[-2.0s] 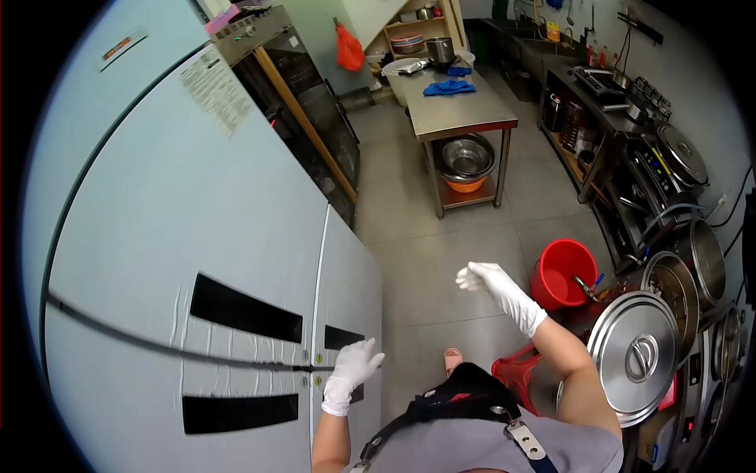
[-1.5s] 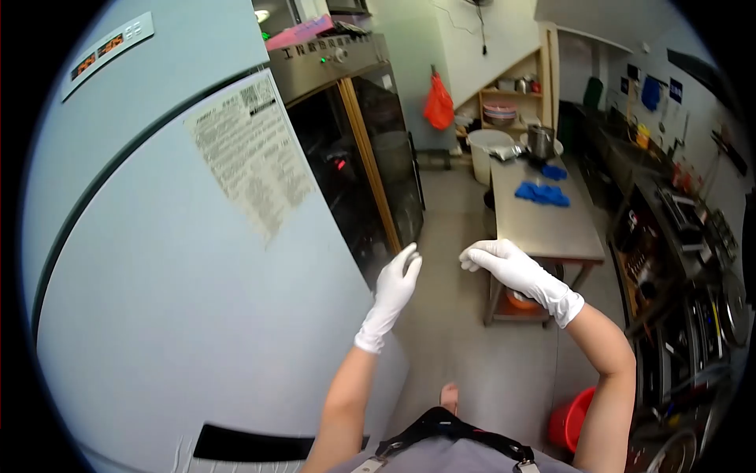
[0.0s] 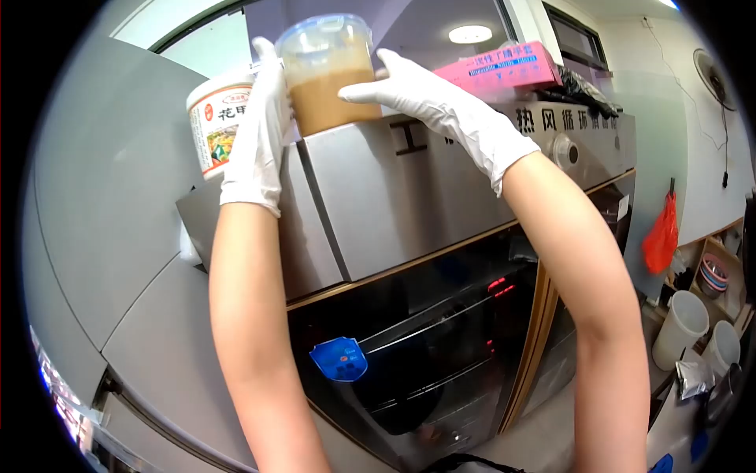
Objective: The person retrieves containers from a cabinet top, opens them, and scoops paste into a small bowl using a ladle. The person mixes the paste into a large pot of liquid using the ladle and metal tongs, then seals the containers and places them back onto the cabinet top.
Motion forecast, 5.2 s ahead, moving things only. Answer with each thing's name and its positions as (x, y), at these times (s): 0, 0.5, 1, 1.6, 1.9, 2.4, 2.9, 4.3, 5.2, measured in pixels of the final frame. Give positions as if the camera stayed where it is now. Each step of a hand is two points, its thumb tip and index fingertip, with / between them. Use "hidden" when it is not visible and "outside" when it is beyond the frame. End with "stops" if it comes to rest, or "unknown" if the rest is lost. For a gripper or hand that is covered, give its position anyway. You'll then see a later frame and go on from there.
clear plastic container of brown paste: (331, 80) (672, 243) hidden hidden hidden hidden hidden hidden hidden
clear lid with blue rim: (324, 33) (643, 449) outside hidden hidden hidden hidden hidden hidden
white labeled paste tub: (222, 123) hidden hidden hidden hidden hidden hidden (224, 129) (576, 214)
white tub lid: (220, 86) hidden hidden hidden hidden hidden hidden (219, 89) (560, 69)
left hand: (263, 39)/(299, 71) (659, 244)/(600, 137) outside unknown
right hand: (342, 95)/(356, 63) (637, 285)/(673, 194) unknown

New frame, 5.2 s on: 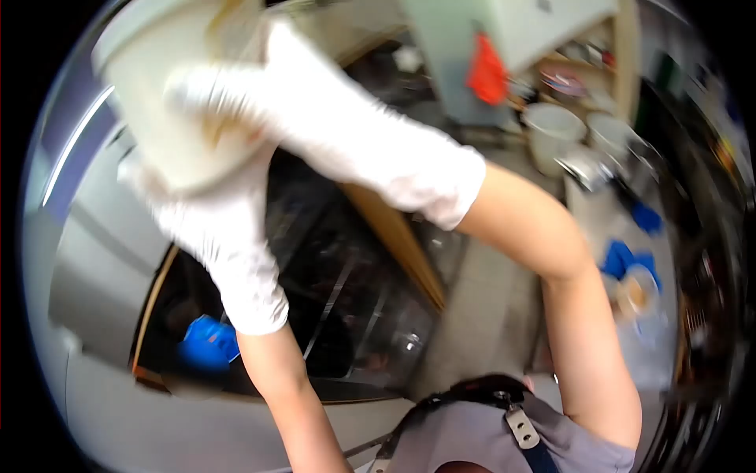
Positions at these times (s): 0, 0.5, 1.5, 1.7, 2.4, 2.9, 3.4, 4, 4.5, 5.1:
white labeled paste tub: (189, 95) (570, 308) (622, 352) (637, 350) (623, 338) (627, 336) (627, 336) hidden hidden hidden
white tub lid: (148, 21) (583, 313) (633, 369) (650, 360) (637, 355) (637, 353) (637, 353) hidden hidden hidden
left hand: (128, 171)/(180, 102) (553, 330)/(535, 271) (615, 336)/(619, 356) (626, 337)/(628, 354) (619, 339)/(617, 345) (583, 298)/(581, 308) (654, 316)/(654, 316) unknown
right hand: (189, 98)/(221, 24) (596, 305)/(595, 288) (629, 391)/(624, 375) (644, 383)/(640, 373) (657, 364)/(643, 363) (657, 370)/(651, 370) (604, 443)/(592, 449) outside unknown

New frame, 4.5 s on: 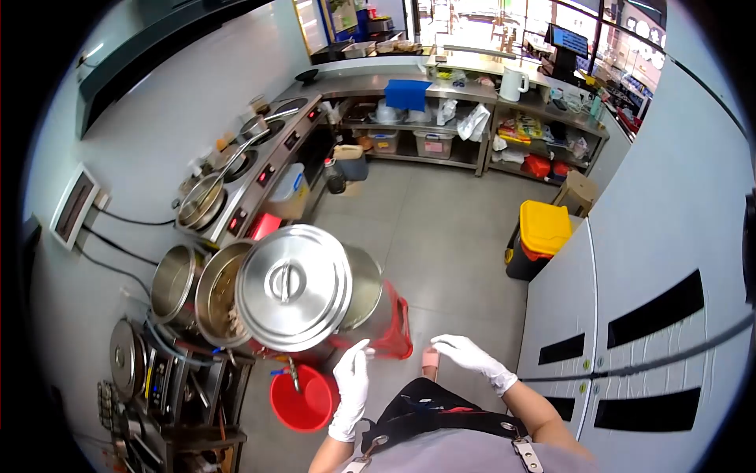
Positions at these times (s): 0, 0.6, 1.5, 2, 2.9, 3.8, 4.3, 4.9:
black plastic ladle: hidden hidden hidden (366, 27) (368, 40) (359, 34) (351, 41) (341, 70)
left hand: (361, 353)/(366, 342) (409, 160)/(414, 160) (365, 77)/(367, 79) (356, 55)/(356, 55) (364, 52)/(363, 52) (359, 46)/(357, 47) (354, 59)/(354, 60) (359, 84)/(357, 88)
right hand: (439, 346)/(435, 343) (539, 280)/(537, 283) (420, 93)/(420, 96) (394, 80)/(396, 75) (394, 76)/(397, 75) (395, 75)/(397, 73) (395, 74)/(396, 70) (354, 89)/(353, 92)

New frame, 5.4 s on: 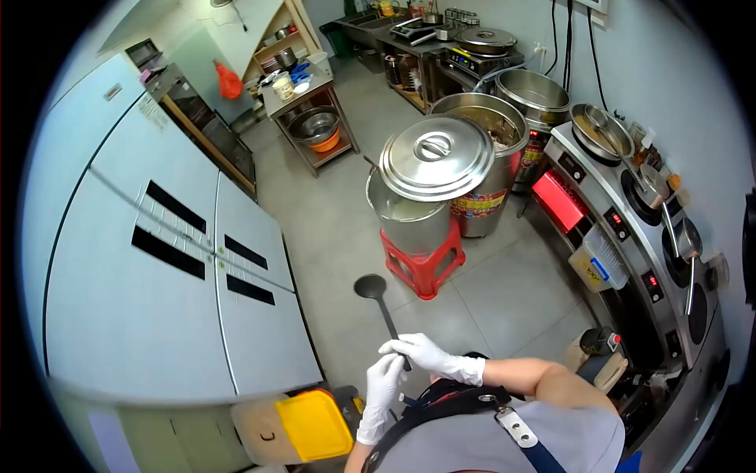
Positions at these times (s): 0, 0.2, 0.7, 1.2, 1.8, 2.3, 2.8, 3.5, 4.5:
white labeled paste tub: (283, 89) (283, 89) (283, 89) (283, 89) (283, 89) (283, 87) (294, 56) (360, 39) (397, 39)
black plastic ladle: (383, 310) (329, 254) (238, 211) (252, 115) (284, 59) (303, 47) (308, 26) (352, 26) (391, 23)
left hand: (400, 359)/(405, 359) (328, 313)/(338, 311) (242, 215)/(250, 213) (262, 130)/(267, 129) (269, 90)/(270, 92) (275, 87)/(276, 88) (285, 58)/(286, 54) (352, 36)/(355, 33) (391, 33)/(396, 31)
right hand: (392, 344)/(384, 351) (353, 282)/(352, 293) (262, 219)/(261, 226) (270, 120)/(269, 122) (308, 69)/(308, 70) (324, 57)/(324, 58) (329, 37)/(328, 37) (353, 41)/(353, 38) (399, 36)/(400, 38)

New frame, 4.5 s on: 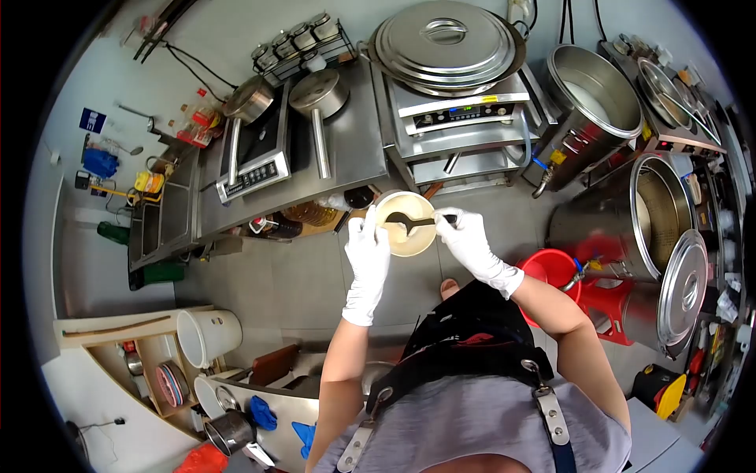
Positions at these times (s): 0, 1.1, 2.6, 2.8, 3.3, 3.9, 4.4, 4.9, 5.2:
white labeled paste tub: (405, 223) (489, 103) (490, 119) (491, 118) (496, 114) (512, 112) (519, 110) (523, 107) (519, 121)
black plastic ladle: (417, 221) (508, 89) (518, 107) (519, 105) (522, 102) (547, 101) (556, 98) (585, 70) (603, 97)
left hand: (378, 229)/(374, 209) (475, 91)/(469, 80) (478, 106)/(471, 94) (480, 104)/(473, 92) (485, 99)/(479, 88) (503, 97)/(499, 87) (511, 93)/(505, 84) (516, 87)/(512, 79) (512, 98)/(509, 89)
right hand: (438, 217)/(435, 217) (521, 101)/(519, 97) (540, 115)/(534, 112) (541, 113)/(535, 110) (546, 106)/(540, 106) (569, 108)/(563, 107) (581, 105)/(573, 105) (616, 83)/(610, 82) (611, 97)/(610, 100)

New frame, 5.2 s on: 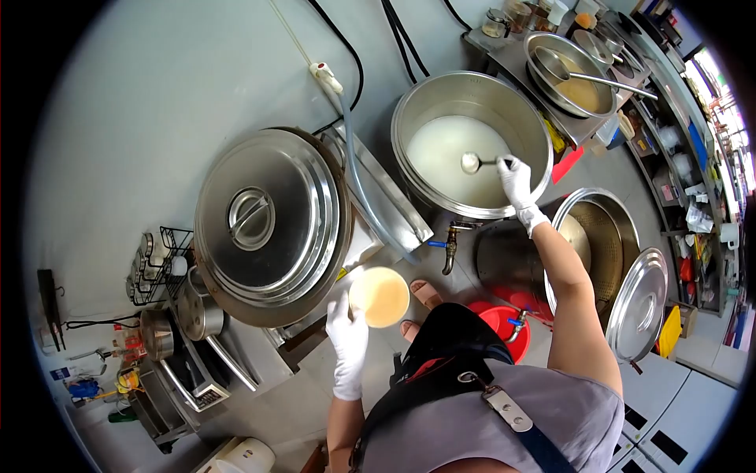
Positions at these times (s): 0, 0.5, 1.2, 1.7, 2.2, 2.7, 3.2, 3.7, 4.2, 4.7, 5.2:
clear plastic container of brown paste: hidden hidden outside outside outside outside outside outside (292, 442) (252, 350) (273, 334)
white labeled paste tub: (379, 297) (368, 321) outside outside outside outside outside outside outside outside hidden
black plastic ladle: (486, 163) (495, 132) hidden hidden hidden hidden hidden hidden (501, 114) hidden hidden
left hand: (353, 310)/(346, 291) (342, 331)/(336, 316) outside outside outside outside outside outside outside/(283, 469) (240, 386)/(234, 381) (175, 412)/(177, 413)
right hand: (498, 160)/(498, 162) (496, 138)/(498, 137) (426, 243)/(427, 233) (366, 339)/(360, 329) (371, 347)/(359, 338) (551, 233)/(541, 212) (559, 205)/(539, 171) (551, 205)/(552, 180) (520, 126)/(531, 134) (532, 100)/(526, 98) (294, 280)/(300, 266)

